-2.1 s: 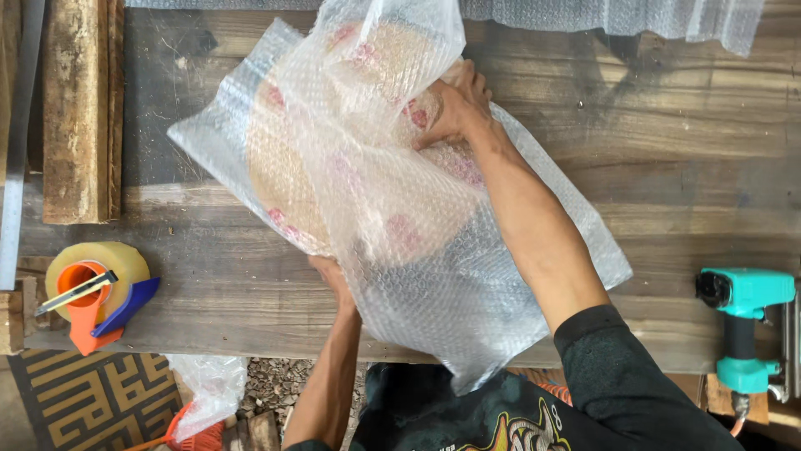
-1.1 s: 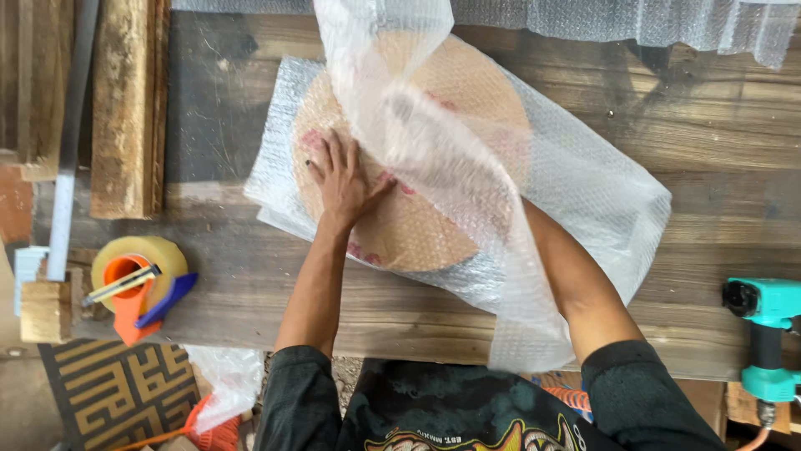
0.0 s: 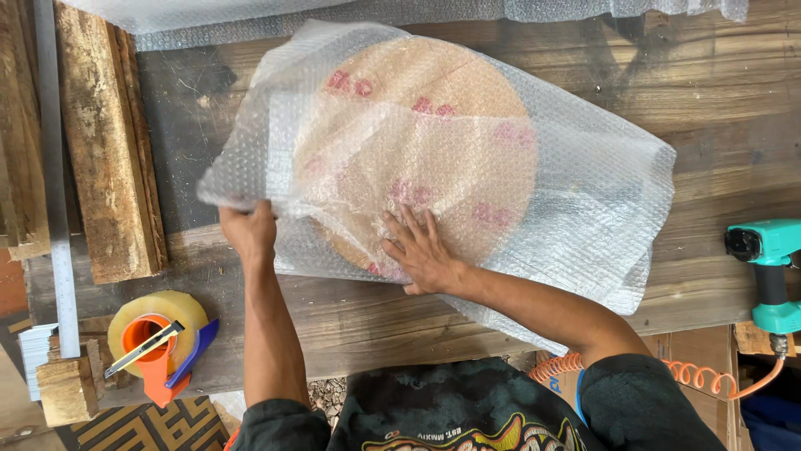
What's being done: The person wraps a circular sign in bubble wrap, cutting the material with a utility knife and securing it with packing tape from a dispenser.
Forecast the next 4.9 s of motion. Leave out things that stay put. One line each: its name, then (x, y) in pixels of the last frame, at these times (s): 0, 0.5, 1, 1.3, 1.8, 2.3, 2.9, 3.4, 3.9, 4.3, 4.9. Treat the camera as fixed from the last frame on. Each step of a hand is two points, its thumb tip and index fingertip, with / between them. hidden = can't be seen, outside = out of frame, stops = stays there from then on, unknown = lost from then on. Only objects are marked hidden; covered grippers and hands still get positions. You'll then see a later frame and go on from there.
round brown sign with red logos: (416, 158) (416, 158) (428, 153) (448, 134) stops
bubble wrap sheet: (457, 175) (459, 167) (483, 161) (503, 143) (512, 145) (520, 135) (527, 143) (518, 136) (515, 135) stops
left hand: (261, 195)/(243, 185) (317, 131)/(256, 109) (347, 149)/(309, 155) (373, 159)/(334, 172) (380, 266)/(331, 211) (380, 258)/(381, 256) (460, 222)/(443, 228) (406, 186)/(411, 163) (290, 248)/(253, 248) (465, 266)/(431, 201) (467, 272)/(456, 279)
right hand: (406, 291)/(385, 244) (406, 286)/(388, 250) (438, 275)/(411, 245) (487, 249)/(457, 224) (481, 227)/(478, 220) (476, 236)/(474, 207) (470, 250)/(475, 242) (470, 251)/(468, 246) (450, 250)/(441, 208) (460, 259)/(446, 212) (457, 226)/(451, 212)

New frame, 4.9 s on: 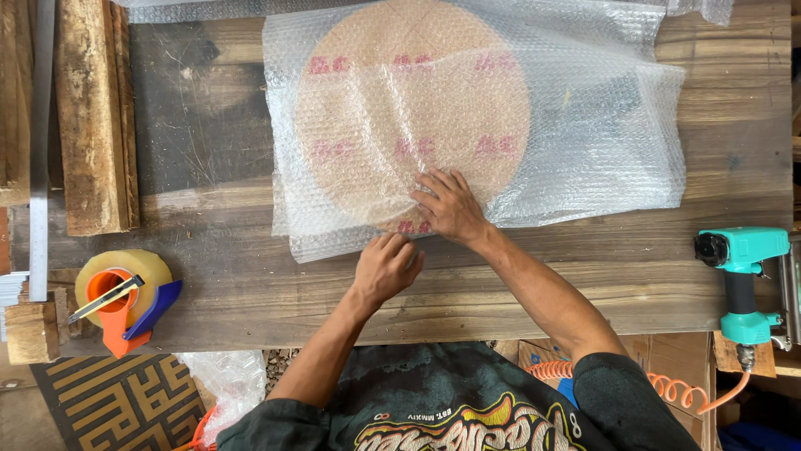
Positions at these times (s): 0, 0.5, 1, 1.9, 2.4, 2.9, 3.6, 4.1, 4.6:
orange and blue packing tape dispenser: (125, 296) (125, 296) (125, 296) (125, 296) (125, 296) (125, 296) (127, 293) (146, 299) (109, 304)
pale yellow utility knife: (106, 298) (106, 298) (106, 298) (106, 298) (106, 298) (106, 298) (106, 296) (153, 233) hidden
left hand: (420, 253)/(409, 260) (434, 245)/(410, 208) (414, 212)/(397, 191) (416, 218)/(378, 183) (408, 229)/(367, 192) (225, 291)/(177, 293) (173, 298)/(153, 286) (197, 304)/(176, 294) (155, 311)/(152, 303)
right hand: (416, 208)/(413, 195) (418, 212)/(414, 200) (415, 248)/(412, 220) (420, 236)/(419, 200) (401, 230)/(406, 188) (288, 270)/(273, 233) (158, 282)/(134, 277) (198, 233)/(190, 220) (197, 298)/(132, 289)

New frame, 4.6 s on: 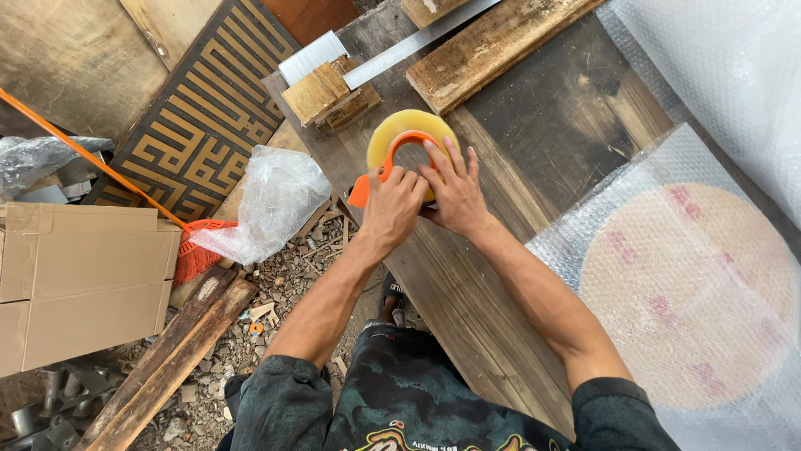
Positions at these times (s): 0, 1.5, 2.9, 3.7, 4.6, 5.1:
orange and blue packing tape dispenser: (407, 158) (738, 383) (753, 401) (720, 449) (693, 436) outside
left hand: (411, 192)/(417, 186) (639, 395)/(688, 398) outside (721, 445)/(751, 406) (760, 437)/(795, 441) outside
right hand: (425, 210)/(419, 162) (654, 363)/(697, 382) (621, 371)/(683, 354) (615, 429)/(683, 385) (624, 430)/(678, 402) outside/(657, 407)

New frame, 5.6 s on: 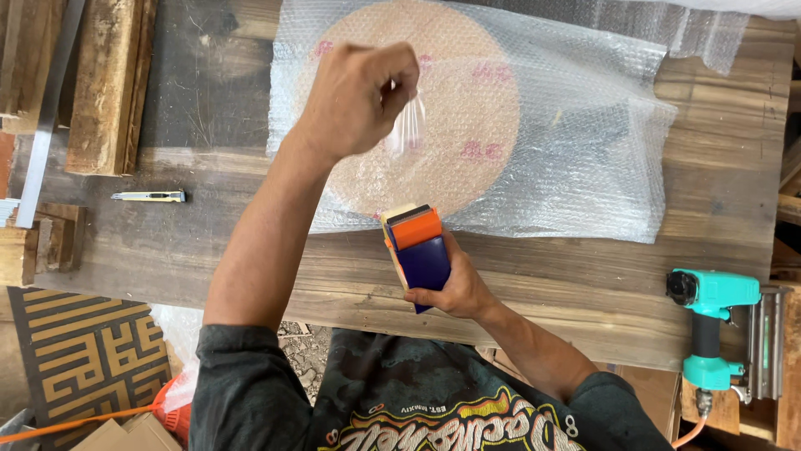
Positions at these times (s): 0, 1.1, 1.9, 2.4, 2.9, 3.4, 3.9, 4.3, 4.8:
orange and blue packing tape dispenser: (418, 254) (409, 153) (407, 59) (401, 70) (404, 78) (405, 95) (402, 100) (399, 99) (404, 112)
left hand: (392, 88)/(403, 100) outside outside (412, 11)/(414, 15) (383, 26)/(385, 12) (381, 93)/(391, 82) (382, 57)/(396, 48) (415, 56)/(418, 41) (414, 54)/(416, 30)
right hand: (407, 297)/(420, 230) (419, 172)/(429, 123) (409, 60)/(419, 35) (404, 66)/(413, 47) (406, 72)/(418, 47) (408, 80)/(417, 60) (401, 83)/(410, 66) (395, 83)/(407, 69) (406, 98)/(414, 90)

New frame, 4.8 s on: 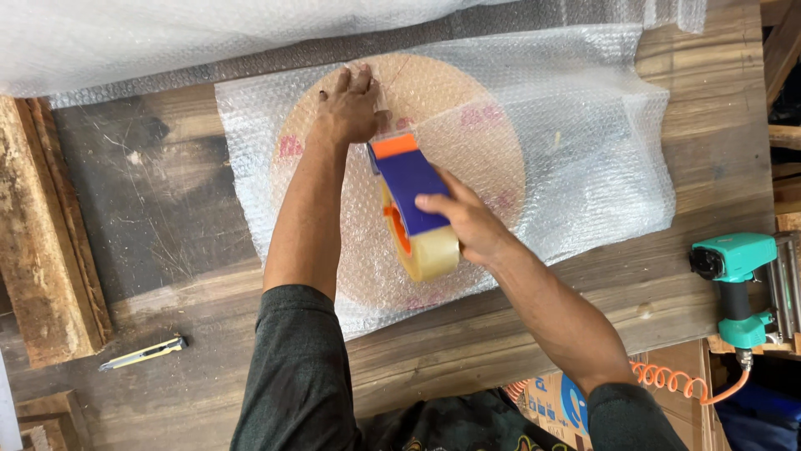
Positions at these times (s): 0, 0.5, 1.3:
orange and blue packing tape dispenser: (414, 207) (427, 273) (422, 269)
left hand: (388, 113)/(378, 80) (402, 123)/(378, 81) (414, 186)/(386, 127)
right hand: (419, 202)/(412, 171) (433, 278)/(427, 233) (419, 266)/(416, 234)

